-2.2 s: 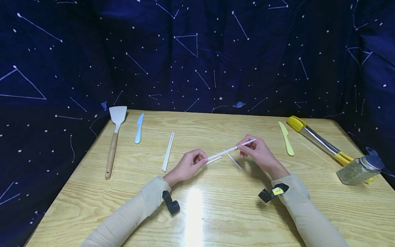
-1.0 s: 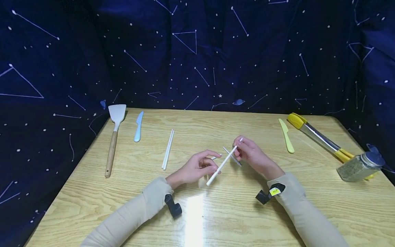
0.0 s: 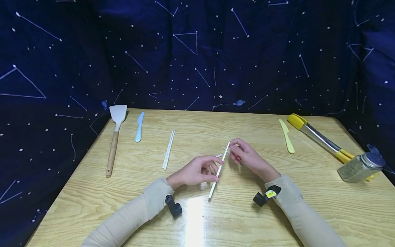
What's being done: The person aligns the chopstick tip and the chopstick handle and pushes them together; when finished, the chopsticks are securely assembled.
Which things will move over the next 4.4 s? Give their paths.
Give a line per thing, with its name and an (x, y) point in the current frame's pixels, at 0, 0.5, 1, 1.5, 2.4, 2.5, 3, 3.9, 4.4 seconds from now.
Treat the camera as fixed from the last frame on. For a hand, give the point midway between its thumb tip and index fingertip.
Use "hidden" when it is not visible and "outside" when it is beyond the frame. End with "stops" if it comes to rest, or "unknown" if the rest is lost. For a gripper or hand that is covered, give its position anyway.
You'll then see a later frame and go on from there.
white assembled chopstick: (220, 170) (204, 156) (189, 148) (186, 149) (184, 150) (183, 150) (183, 145) stops
white chopstick handle: (218, 156) (218, 156) (218, 156) (218, 156) (218, 156) (218, 156) (218, 156) (210, 160) (210, 160)
white chopstick tip: (230, 154) (230, 154) (230, 154) (229, 155) (232, 154) (232, 155) (231, 154) (235, 146) (239, 148)
left hand: (225, 171) (210, 157) (195, 150) (195, 151) (189, 152) (188, 152) (191, 149) (206, 162) (207, 165)
right hand: (233, 148) (235, 154) (236, 157) (236, 157) (238, 157) (238, 157) (241, 157) (239, 151) (241, 149)

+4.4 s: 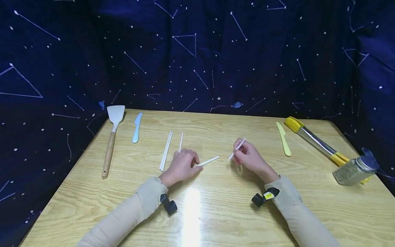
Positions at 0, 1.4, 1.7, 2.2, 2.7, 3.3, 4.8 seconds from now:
white chopstick handle: (208, 161) (210, 151) (211, 152) (211, 153) (214, 156) (215, 156) (218, 164)
left hand: (205, 166) (204, 156) (205, 156) (206, 157) (207, 159) (209, 161) (217, 164)

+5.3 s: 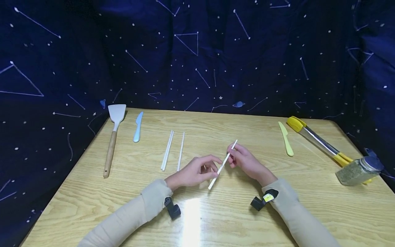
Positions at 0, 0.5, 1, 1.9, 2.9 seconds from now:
white chopstick handle: (215, 178) (216, 180) (210, 173) (200, 167) (192, 165)
white chopstick tip: (230, 152) (227, 151) (219, 145) (206, 144) (193, 144)
left hand: (224, 169) (225, 171) (218, 165) (208, 160) (200, 160)
right hand: (232, 151) (231, 149) (237, 144) (268, 130) (276, 133)

